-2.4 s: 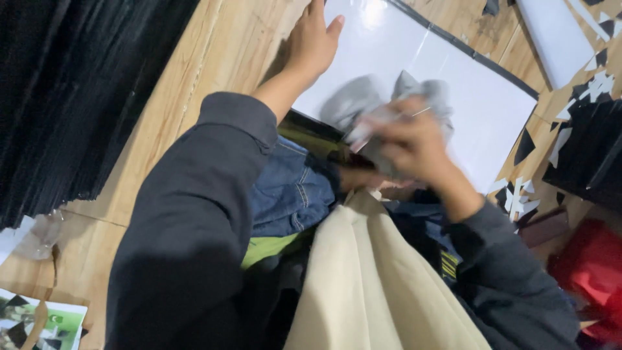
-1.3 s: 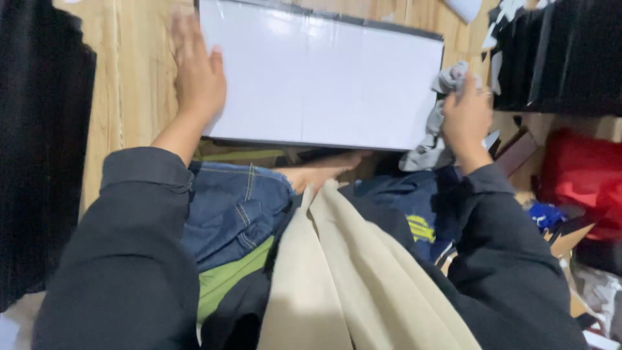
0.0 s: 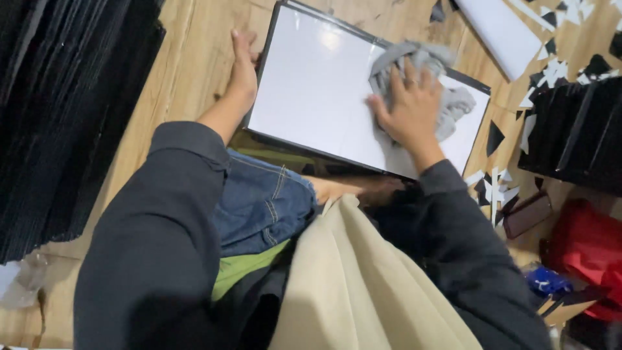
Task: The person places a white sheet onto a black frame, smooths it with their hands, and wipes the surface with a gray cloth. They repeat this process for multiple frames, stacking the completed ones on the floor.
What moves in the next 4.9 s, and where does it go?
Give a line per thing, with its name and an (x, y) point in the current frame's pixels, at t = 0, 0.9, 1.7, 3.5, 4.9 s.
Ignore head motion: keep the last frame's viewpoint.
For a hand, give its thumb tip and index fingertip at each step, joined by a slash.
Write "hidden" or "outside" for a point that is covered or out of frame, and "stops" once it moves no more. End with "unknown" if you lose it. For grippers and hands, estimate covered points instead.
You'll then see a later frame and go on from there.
gray cloth: (418, 95) (384, 65) (520, 146) stops
black-edged cardboard frame: hidden hidden outside outside (385, 118)
left hand: (237, 39)/(263, 36) (275, 57)/(261, 19) (262, 54)/(248, 23) (272, 46)/(267, 32) (293, 58)/(266, 34)
right hand: (379, 99)/(383, 78) (368, 46)/(366, 29) (611, 121)/(617, 122) outside (542, 80)/(545, 70)

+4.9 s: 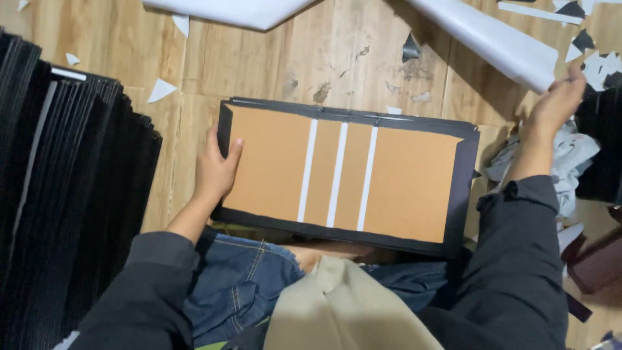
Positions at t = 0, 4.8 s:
black-edged cardboard frame: (342, 175) (251, 347)
left hand: (239, 140)/(219, 121) (270, 220)/(270, 232)

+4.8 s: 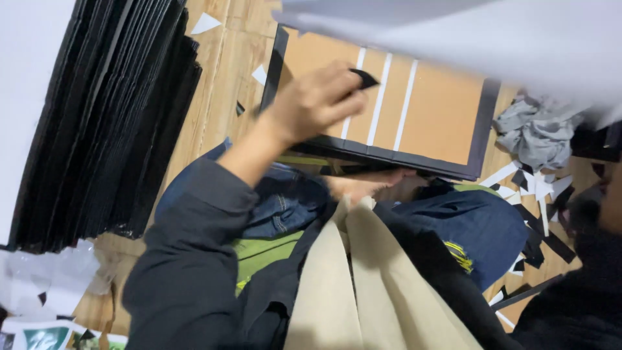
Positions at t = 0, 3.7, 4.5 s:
glossy white sheet: hidden (406, 114) (387, 113)
left hand: (350, 85)/(350, 95) (231, 25)/(212, 31) (266, 78)/(284, 56)

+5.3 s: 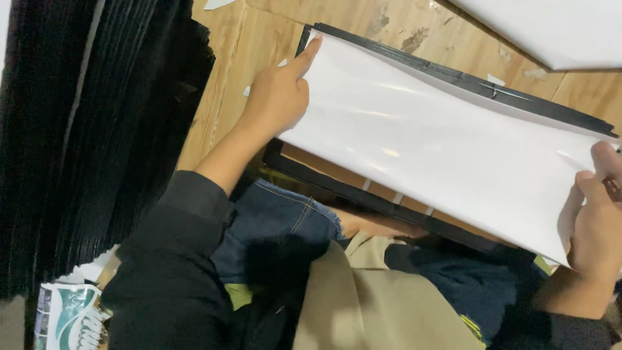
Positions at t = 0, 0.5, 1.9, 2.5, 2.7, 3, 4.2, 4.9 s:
glossy white sheet: (432, 146) (430, 141) (423, 137) (431, 141) (430, 143) (428, 139) (423, 132) (428, 134)
left hand: (293, 82)/(316, 36) (287, 80)/(313, 39) (292, 80)/(319, 43) (292, 80)/(317, 38) (288, 82)/(314, 40) (285, 82)/(312, 38) (330, 72)/(316, 42) (465, 118)/(484, 93)
right hand: (584, 175)/(595, 150) (582, 177)/(598, 151) (596, 158)/(603, 140) (590, 161)/(598, 143) (591, 159)/(597, 142) (589, 156)/(593, 140) (584, 156)/(589, 139) (505, 201)/(537, 187)

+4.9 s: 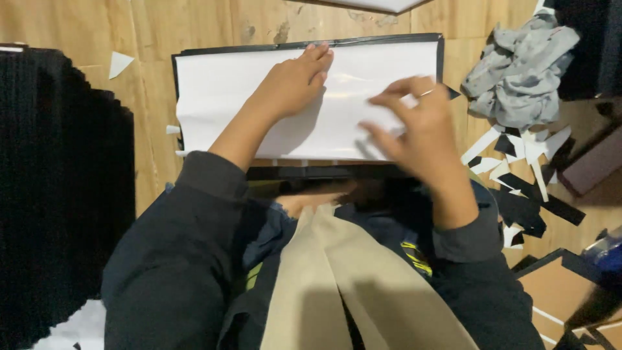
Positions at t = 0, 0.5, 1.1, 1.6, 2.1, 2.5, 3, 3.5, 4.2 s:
gray cloth: (518, 76) (518, 76) (518, 76) (518, 76) (518, 76) (518, 76) (516, 71) (424, 76) (277, 98)
left hand: (321, 75)/(331, 52) (318, 72)/(332, 52) (331, 93)/(330, 54) (312, 88)/(312, 51) (200, 87)/(173, 58) (343, 119)/(339, 81) (241, 133)/(217, 96) (231, 132)/(228, 96) (163, 109)/(139, 81)
right hand: (361, 124)/(372, 101) (319, 154)/(302, 153) (302, 190)/(297, 160) (308, 94)/(325, 50) (407, 104)/(442, 68) (407, 106)/(444, 73) (499, 92)/(579, 76) (418, 100)/(488, 37) (242, 106)/(218, 87)

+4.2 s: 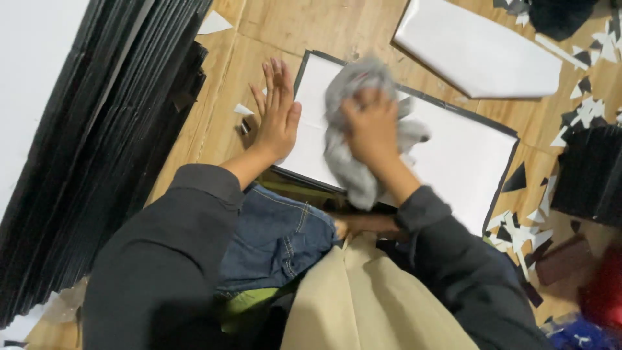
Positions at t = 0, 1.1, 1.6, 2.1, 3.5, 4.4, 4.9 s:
gray cloth: (367, 126) (392, 141) (490, 166) (461, 178) (423, 152) (399, 155) (364, 243)
left hand: (298, 101)/(286, 65) (328, 122)/(336, 82) (325, 113)/(334, 79) (333, 118)/(336, 78) (331, 122)/(333, 81) (331, 121)/(335, 83) (323, 109)/(326, 74)
right hand: (353, 124)/(342, 99) (362, 145)/(378, 106) (479, 146)/(493, 127) (437, 196)/(433, 170) (407, 124)/(423, 107) (380, 117)/(397, 109) (348, 229)/(357, 224)

